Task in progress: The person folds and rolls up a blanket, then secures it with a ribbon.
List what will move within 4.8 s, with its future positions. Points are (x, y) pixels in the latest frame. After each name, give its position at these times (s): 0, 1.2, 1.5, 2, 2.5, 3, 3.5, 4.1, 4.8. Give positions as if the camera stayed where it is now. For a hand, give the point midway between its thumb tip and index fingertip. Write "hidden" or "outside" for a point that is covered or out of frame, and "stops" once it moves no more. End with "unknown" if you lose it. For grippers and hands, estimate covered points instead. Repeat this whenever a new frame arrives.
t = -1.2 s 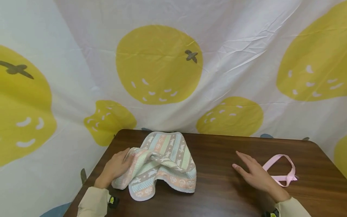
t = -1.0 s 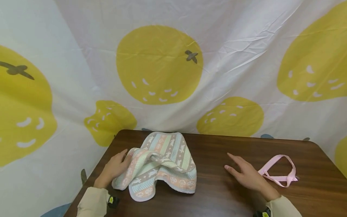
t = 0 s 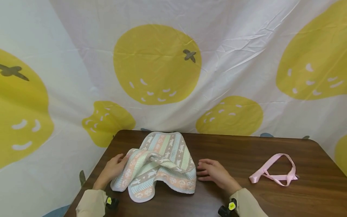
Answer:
pastel striped blanket with rabbit pattern: (161, 165) (171, 169) (181, 171) (185, 172) (186, 171) (187, 170) (192, 177) stops
left hand: (130, 153) (135, 155) (140, 156) (146, 157) (144, 168) (140, 173) (142, 159) (138, 168) (138, 165)
right hand: (199, 159) (207, 153) (220, 152) (227, 159) (227, 157) (224, 157) (234, 174) (227, 148) (217, 141)

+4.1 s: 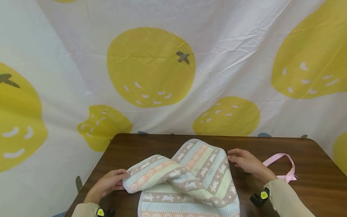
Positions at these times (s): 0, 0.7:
right hand: (227, 153) (217, 145)

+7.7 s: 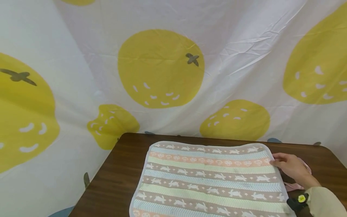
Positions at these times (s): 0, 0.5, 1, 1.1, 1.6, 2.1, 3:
pastel striped blanket with rabbit pattern: (209, 182) (213, 180) (215, 178) (212, 177) (202, 176) (190, 176) (176, 179)
right hand: (267, 156) (264, 145) (258, 134) (255, 132) (238, 130) (219, 127) (174, 128)

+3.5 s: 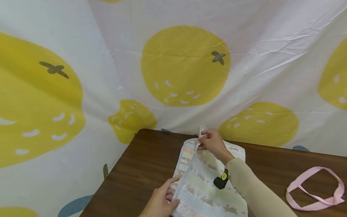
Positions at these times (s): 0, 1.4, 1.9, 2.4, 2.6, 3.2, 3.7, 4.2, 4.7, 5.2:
pastel striped blanket with rabbit pattern: hidden (207, 180) (210, 182) (211, 182) (211, 182) (211, 181) (211, 181) (216, 182) (227, 181) (233, 181)

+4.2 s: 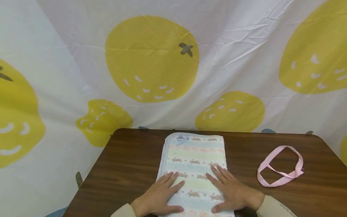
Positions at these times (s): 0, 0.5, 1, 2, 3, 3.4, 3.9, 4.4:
pastel striped blanket with rabbit pattern: (195, 174) (205, 172) (210, 171) (209, 171) (209, 171) (209, 172) (210, 171) (210, 168)
right hand: (208, 186) (221, 182) (226, 180) (226, 190) (229, 204) (230, 205) (232, 203) (230, 192)

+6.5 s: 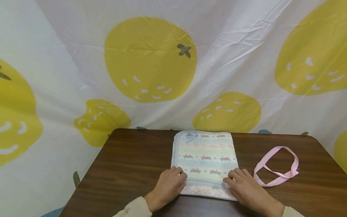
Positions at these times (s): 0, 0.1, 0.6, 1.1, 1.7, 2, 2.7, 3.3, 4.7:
pastel striped blanket with rabbit pattern: (205, 166) (205, 166) (206, 166) (205, 166) (205, 164) (205, 163) (205, 162) (205, 160) (205, 159)
left hand: (187, 177) (188, 178) (193, 187) (190, 183) (189, 182) (189, 181) (190, 173) (189, 170) (187, 162)
right hand: (224, 180) (224, 182) (222, 191) (225, 187) (226, 184) (224, 182) (224, 181) (223, 171) (223, 166)

